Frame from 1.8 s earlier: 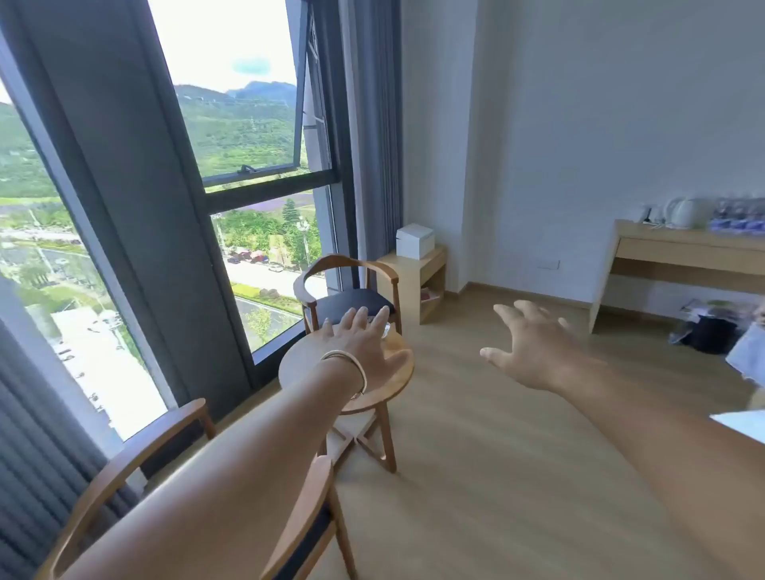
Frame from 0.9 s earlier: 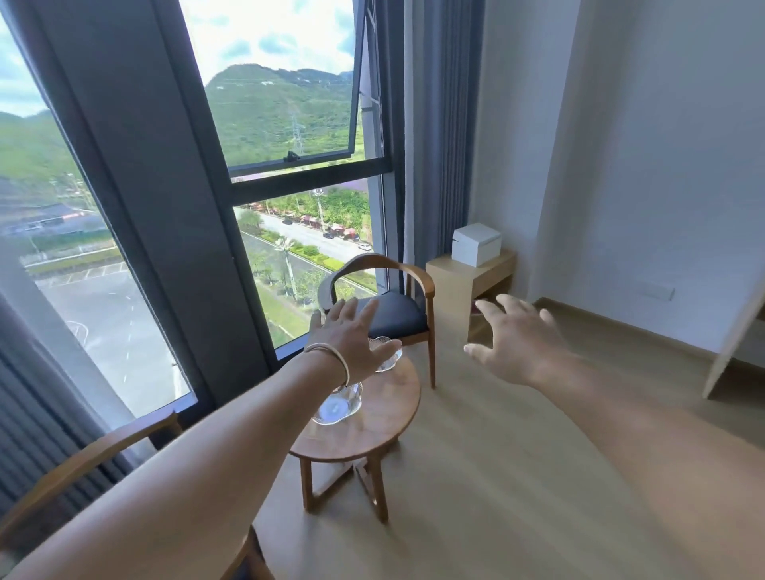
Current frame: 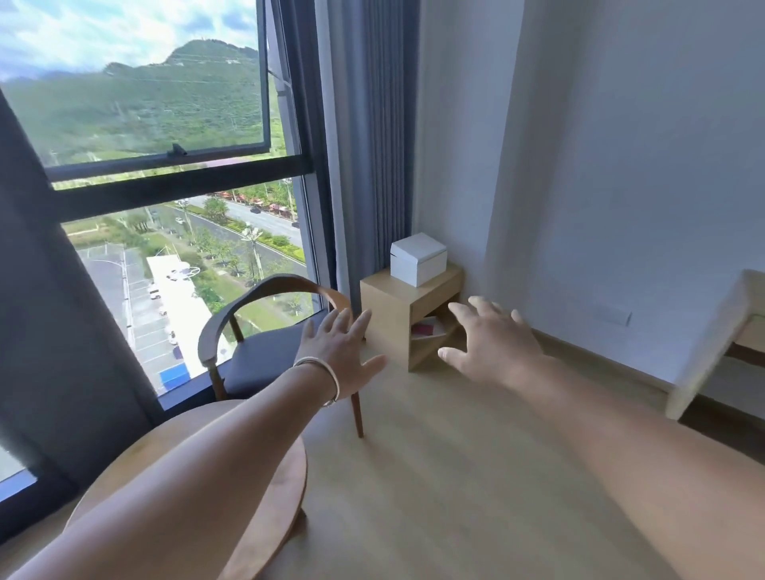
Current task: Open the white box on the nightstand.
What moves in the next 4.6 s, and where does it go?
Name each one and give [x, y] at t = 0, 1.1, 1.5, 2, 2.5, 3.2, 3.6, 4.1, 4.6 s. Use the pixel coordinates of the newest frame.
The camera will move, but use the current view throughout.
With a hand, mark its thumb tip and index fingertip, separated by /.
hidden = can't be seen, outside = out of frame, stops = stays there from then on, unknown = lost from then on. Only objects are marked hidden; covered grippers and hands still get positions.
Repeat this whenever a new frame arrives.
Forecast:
left hand: [388, 353]/[370, 304] [527, 242]/[504, 220] [507, 221]/[488, 207] [483, 216]/[467, 203] [477, 199]/[461, 189] [440, 197]/[426, 191] [417, 206]/[404, 203] [411, 231]/[397, 232] [415, 246]/[400, 252]
right hand: [438, 345]/[454, 299] [554, 239]/[554, 218] [532, 216]/[532, 200] [506, 210]/[503, 197] [496, 193]/[492, 182] [457, 193]/[453, 186] [430, 201]/[425, 195] [422, 226]/[416, 223] [425, 237]/[424, 234]

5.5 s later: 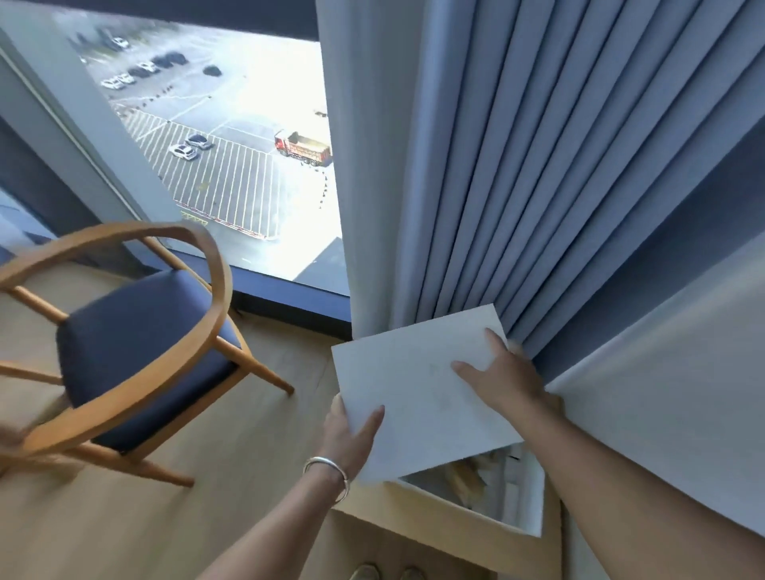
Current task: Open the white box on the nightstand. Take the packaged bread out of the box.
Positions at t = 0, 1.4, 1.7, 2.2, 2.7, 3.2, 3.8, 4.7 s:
white box lid: [424, 392] [346, 440] [342, 437] stops
left hand: [383, 407]/[363, 397] [330, 473]/[324, 483] [320, 470]/[284, 472] [341, 385]/[304, 329] [451, 385]/[434, 306] [470, 426]/[465, 356] [454, 454]/[460, 404] [433, 443]/[456, 396]
right hand: [454, 357]/[488, 327] [336, 411]/[342, 365] [339, 411]/[346, 368] [378, 370]/[401, 314] [500, 392]/[543, 333] [508, 451]/[544, 398] [487, 452]/[507, 412] [527, 444]/[512, 414]

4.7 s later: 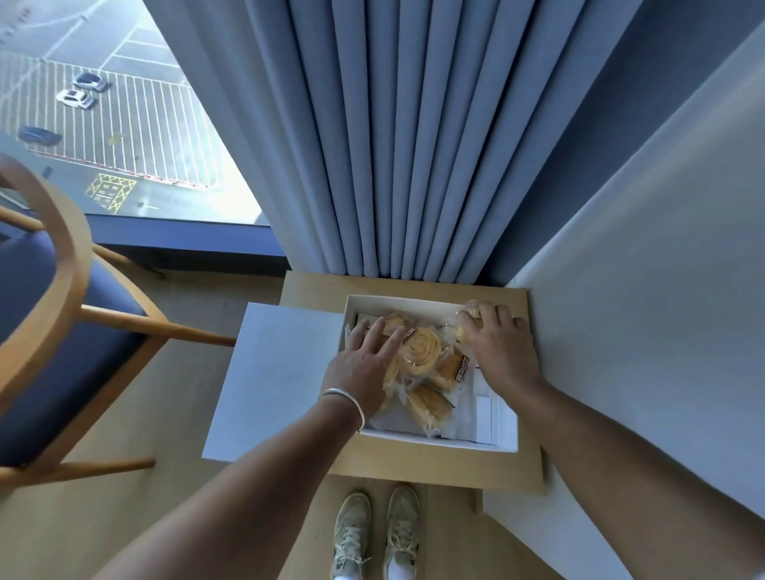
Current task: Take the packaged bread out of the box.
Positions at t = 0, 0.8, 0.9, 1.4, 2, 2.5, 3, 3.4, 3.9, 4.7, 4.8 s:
packaged bread: [387, 377] [118, 356] [41, 391] outside hidden hidden hidden hidden hidden hidden hidden
packaged bread: [471, 321] [242, 272] [158, 295] outside hidden hidden hidden hidden hidden hidden hidden
left hand: [384, 382]/[401, 320] [119, 384]/[62, 284] [52, 420]/outside outside unknown
right hand: [496, 358]/[475, 326] [283, 300]/[230, 246] [212, 317]/[143, 261] outside unknown

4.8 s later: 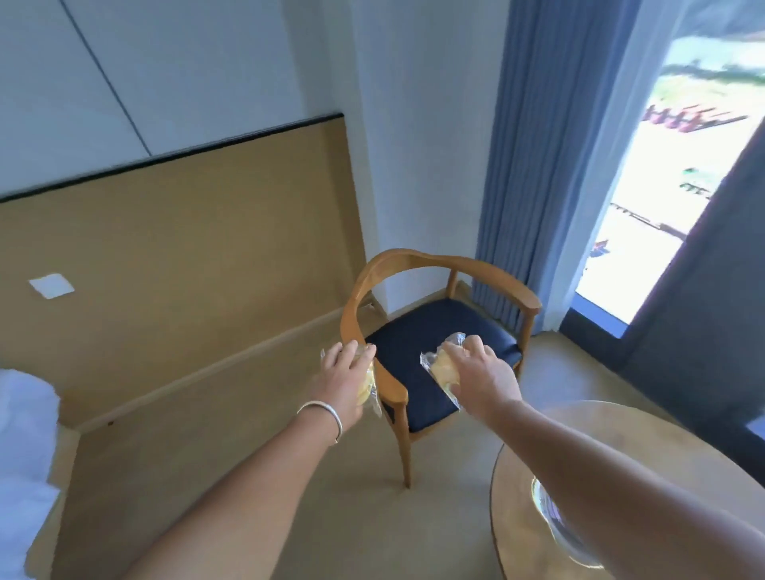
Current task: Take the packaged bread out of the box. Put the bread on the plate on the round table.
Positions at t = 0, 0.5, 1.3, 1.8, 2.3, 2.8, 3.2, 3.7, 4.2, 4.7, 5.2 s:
packaged bread: [363, 385] [523, 331] [573, 452] [572, 507] [577, 493] [577, 493] [577, 493] hidden hidden hidden hidden
packaged bread: [443, 368] [619, 366] [609, 497] [598, 524] [602, 538] [602, 538] [602, 538] hidden hidden hidden hidden
left hand: [356, 401]/[369, 343] [518, 346]/[548, 306] [555, 462]/[600, 448] [547, 512]/[586, 500] [591, 515]/[626, 488] outside outside unknown
right hand: [455, 391]/[446, 349] [629, 391]/[636, 356] [596, 508]/[636, 499] [597, 524]/[616, 538] [624, 527]/[666, 539] outside outside unknown

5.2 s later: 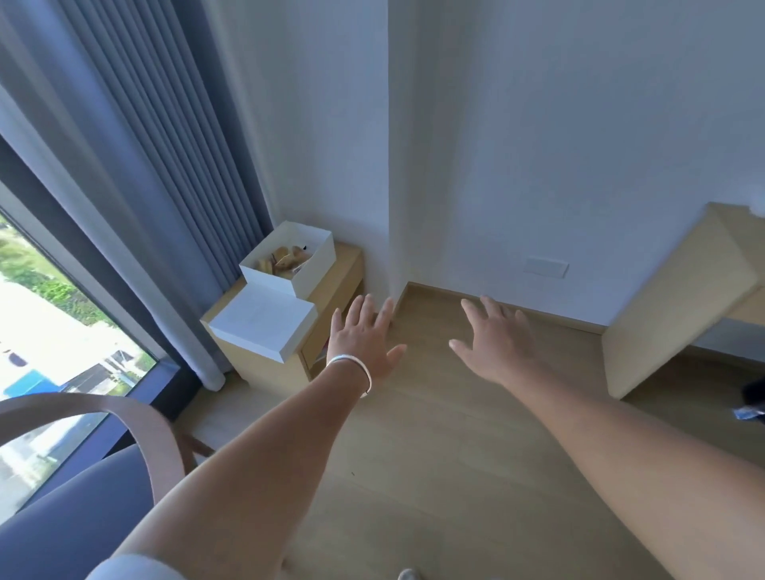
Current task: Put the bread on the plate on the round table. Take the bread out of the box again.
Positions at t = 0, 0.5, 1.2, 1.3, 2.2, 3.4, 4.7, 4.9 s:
packaged bread: hidden [286, 277] [286, 277] [286, 277] [286, 277] [278, 253] [381, 457] [425, 506]
packaged bread: [285, 259] [285, 259] [285, 259] [285, 259] [285, 259] [267, 241] [282, 438] [323, 498]
left hand: [404, 340]/[387, 293] [380, 277]/[365, 245] [354, 229]/[336, 207] [348, 226]/[332, 204] [280, 236]/[256, 235] [282, 257]/[258, 256] [381, 445]/[399, 505] [424, 489]/[466, 568]
right hand: [451, 336]/[467, 297] [416, 266]/[425, 238] [376, 209]/[379, 190] [369, 207]/[371, 189] [287, 217]/[277, 207] [269, 241]/[255, 233] [297, 421]/[248, 475] [328, 480]/[283, 556]

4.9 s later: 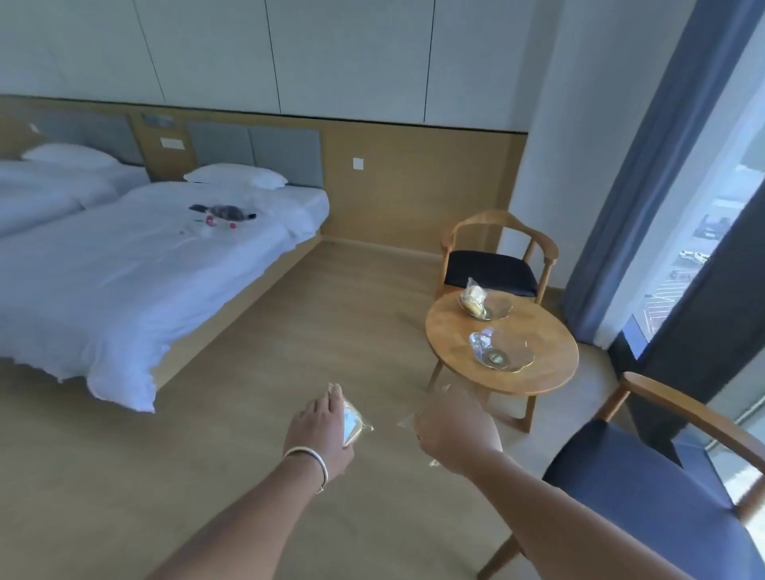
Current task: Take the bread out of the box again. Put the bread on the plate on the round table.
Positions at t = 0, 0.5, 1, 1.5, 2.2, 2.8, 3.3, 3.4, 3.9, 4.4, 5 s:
packaged bread: [350, 423] [377, 358] [388, 297] [361, 256] [377, 226] [446, 226] [486, 235] [491, 241] [499, 287] [498, 288] [495, 246]
packaged bread: [423, 428] [427, 359] [435, 293] [403, 250] [407, 227] [467, 233] [493, 244] [495, 249] [499, 288] [498, 294] [496, 252]
left hand: [349, 436]/[334, 378] [376, 365]/[366, 324] [388, 300]/[378, 270] [360, 259]/[354, 237] [375, 229]/[378, 212] [439, 228]/[456, 221] [479, 242]/[502, 239] [484, 249]/[508, 246] [490, 290]/[515, 290] [491, 292]/[511, 292] [521, 245]/[543, 240]
right hand: [422, 437]/[437, 391] [424, 365]/[437, 334] [432, 300]/[438, 280] [399, 256]/[407, 242] [403, 232]/[413, 221] [460, 240]/[475, 237] [483, 255]/[504, 257] [486, 260]/[507, 261] [490, 296]/[507, 295] [487, 303]/[512, 298] [522, 256]/[544, 258]

